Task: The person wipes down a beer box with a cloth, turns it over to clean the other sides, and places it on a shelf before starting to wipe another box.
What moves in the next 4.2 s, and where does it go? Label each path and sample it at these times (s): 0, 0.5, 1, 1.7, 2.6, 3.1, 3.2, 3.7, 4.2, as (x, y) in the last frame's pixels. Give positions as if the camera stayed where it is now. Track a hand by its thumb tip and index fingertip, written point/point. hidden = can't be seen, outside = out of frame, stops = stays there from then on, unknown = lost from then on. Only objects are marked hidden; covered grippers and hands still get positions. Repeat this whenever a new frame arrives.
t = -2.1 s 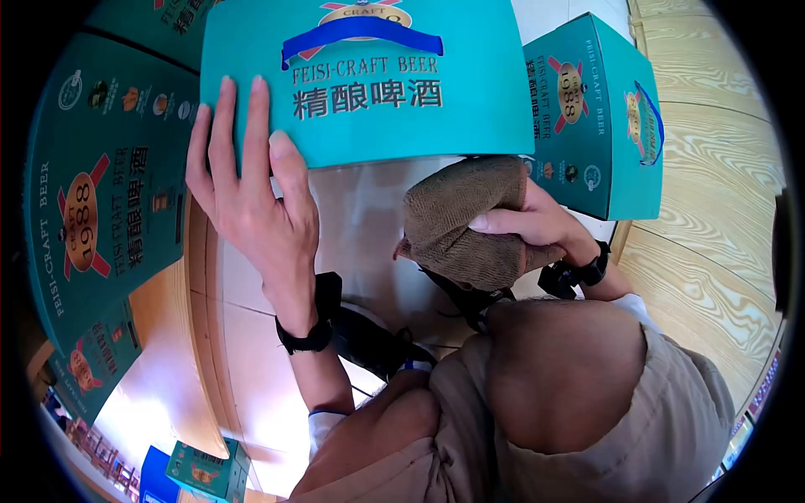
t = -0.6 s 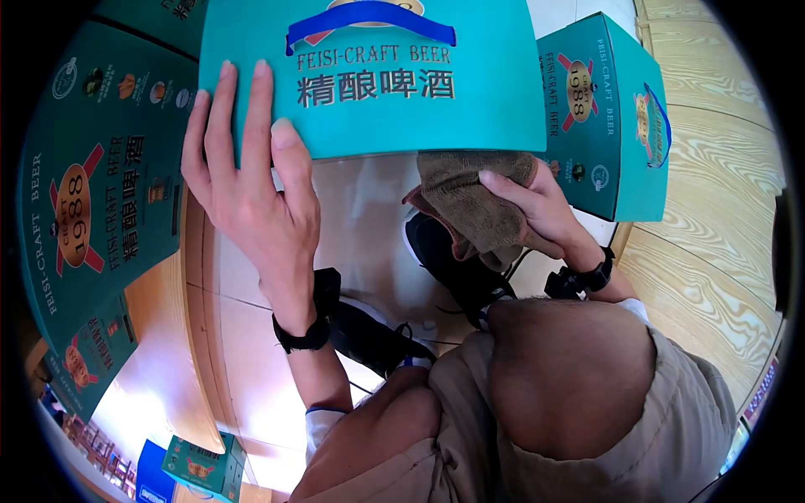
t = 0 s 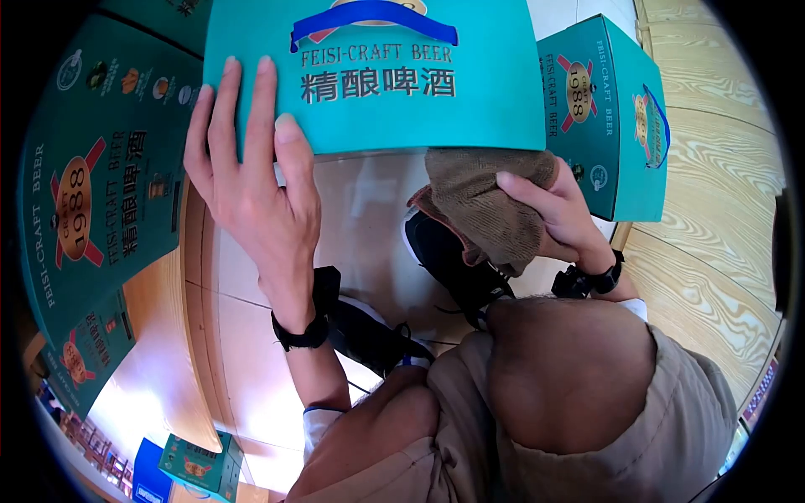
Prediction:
brown cloth: (485, 205) (546, 181) (432, 211) (421, 199) (413, 200) (411, 197) (411, 197) (413, 195) (421, 194)
right hand: (500, 174)/(478, 152) (563, 161)/(541, 124) (429, 190)/(416, 182) (430, 165)/(408, 162) (416, 162)/(400, 161) (411, 161)/(396, 162) (410, 161)/(396, 162) (413, 160)/(400, 161) (422, 159)/(407, 163)

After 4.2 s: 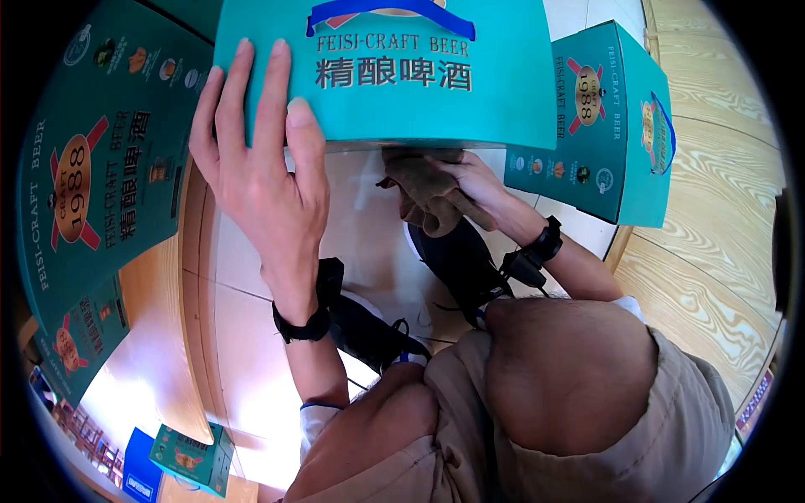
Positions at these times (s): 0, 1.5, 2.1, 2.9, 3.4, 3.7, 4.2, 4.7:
brown cloth: (425, 189) (393, 191) (428, 199) (469, 183) (487, 189) (492, 179) (482, 176) (514, 172)
left hand: (297, 101)/(291, 51) (293, 103)/(283, 48) (292, 107)/(281, 52) (293, 104)/(287, 49) (289, 102)/(282, 48) (285, 106)/(272, 55) (268, 90)/(247, 66) (261, 40)/(248, 56)
right hand: (428, 154)/(413, 157) (420, 210)/(405, 175) (434, 195)/(422, 168) (459, 174)/(440, 151) (497, 151)/(481, 145) (492, 149)/(477, 147) (491, 164)/(480, 163) (519, 163)/(504, 163)

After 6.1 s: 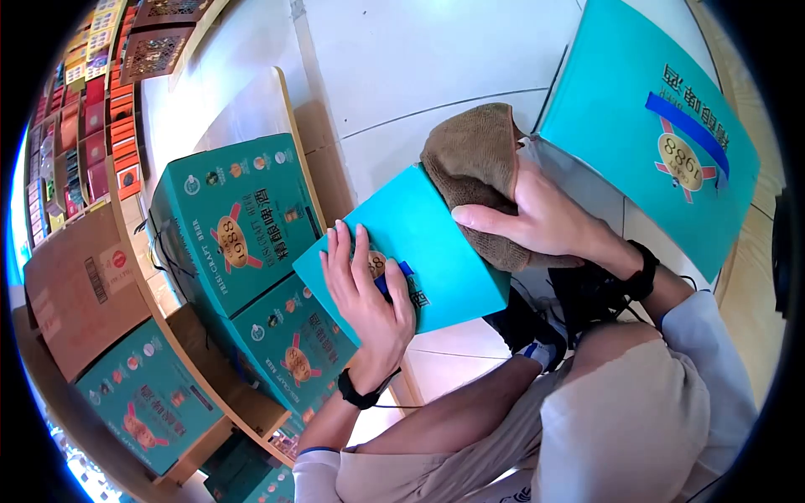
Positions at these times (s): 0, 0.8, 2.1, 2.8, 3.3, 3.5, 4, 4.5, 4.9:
brown cloth: (475, 174) (457, 170) (460, 164) (470, 151) (497, 174) (490, 187) (466, 169) (457, 168) (482, 225)
left hand: (390, 258)/(359, 223) (397, 249)/(350, 201) (435, 302)/(396, 190) unknown
right hand: (459, 214)/(451, 164) (441, 209)/(436, 182) (444, 168)/(461, 172) (459, 153)/(468, 146) (480, 192)/(479, 166) (474, 209)/(481, 154) (480, 235)/(464, 208) (466, 221)/(486, 190) (470, 251)/(523, 231)

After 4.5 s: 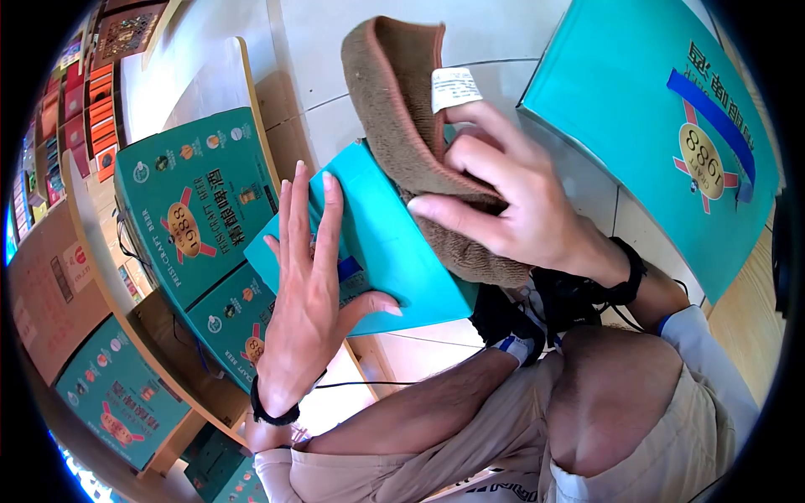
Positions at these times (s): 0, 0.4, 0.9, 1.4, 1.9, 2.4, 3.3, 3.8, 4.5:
brown cloth: (413, 145) (432, 228) (406, 245) (409, 260) (446, 203) (419, 186) (422, 184) (440, 187) (451, 178)
left hand: (391, 302)/(334, 171) (429, 376)/(374, 252) (361, 340)/(311, 317) (347, 325)/(313, 272) (395, 271)/(301, 149) unknown
right hand: (422, 214)/(451, 174) (417, 261)/(490, 240) (472, 362)/(528, 233) (433, 293)/(376, 167) (469, 216)/(427, 144) (403, 198)/(365, 137) (397, 180)/(375, 132) (410, 173)/(390, 130) (419, 156)/(403, 121)

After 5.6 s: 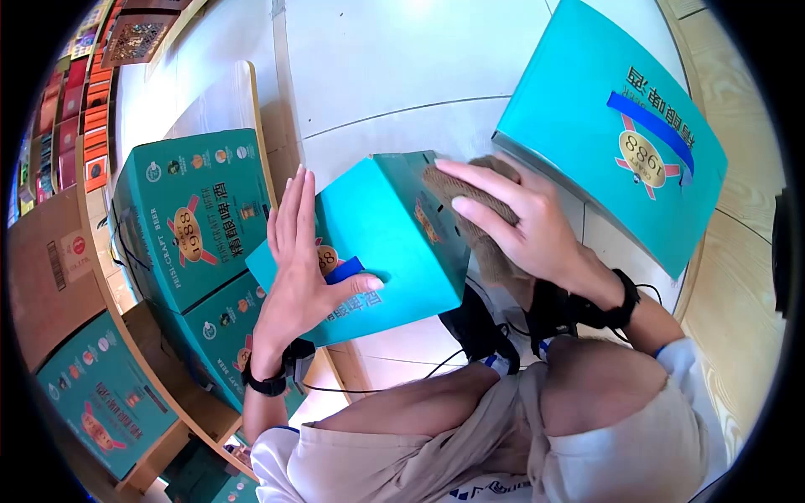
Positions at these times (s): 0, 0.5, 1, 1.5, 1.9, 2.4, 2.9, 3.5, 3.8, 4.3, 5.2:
brown cloth: (478, 211) (488, 223) (462, 207) (439, 215) (434, 217) (445, 207) (446, 205) (460, 198) (464, 227) (445, 238) (458, 226)
left hand: (384, 286)/(309, 173) (385, 291)/(310, 177) (383, 287)/(314, 173) (384, 289)/(317, 177) (384, 287)/(317, 177) (385, 285)/(317, 175) (397, 308)/(347, 180) (400, 313)/(343, 180) unknown
right hand: (459, 205)/(444, 163) (470, 220)/(453, 176) (442, 209)/(422, 167) (417, 222)/(402, 177) (416, 219)/(401, 179) (422, 197)/(412, 166) (426, 189)/(415, 161) (445, 182)/(437, 157) (447, 232)/(429, 191) (429, 245)/(414, 202) (437, 212)/(426, 180)

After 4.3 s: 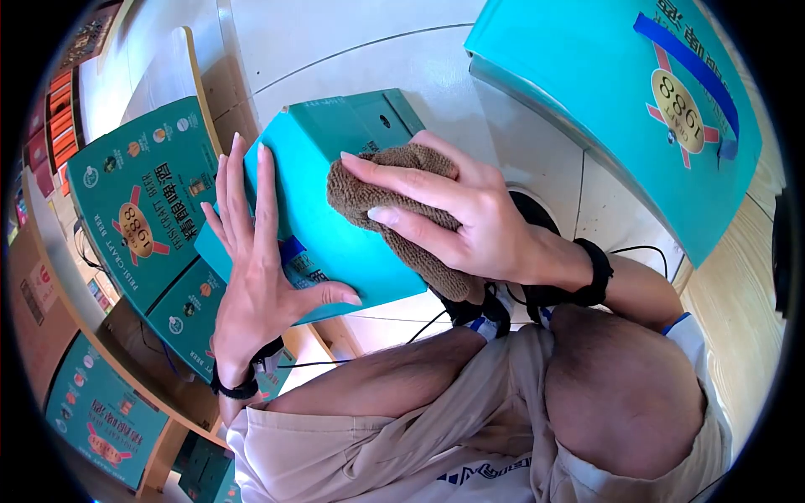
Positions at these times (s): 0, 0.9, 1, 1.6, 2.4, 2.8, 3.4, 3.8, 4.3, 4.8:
brown cloth: (402, 207) (424, 185) (424, 180) (338, 275) (321, 229) (312, 216) (280, 184) (449, 195) (409, 220) (416, 197)
left hand: (364, 296)/(266, 142) (360, 294)/(245, 155) (358, 295)/(246, 160) (349, 338)/(342, 319) (319, 284)/(293, 255) (305, 270)/(270, 226) (289, 259)/(236, 201) (319, 258)/(256, 184) (356, 273)/(293, 180) (256, 238)/(251, 288)
right hand: (383, 217)/(354, 163) (394, 168)/(377, 127) (396, 162)/(381, 124) (364, 276)/(285, 246) (326, 221)/(267, 209) (298, 202)/(254, 184) (240, 159)/(206, 139) (441, 171)/(420, 106) (403, 231)/(365, 173) (403, 201)/(382, 142)

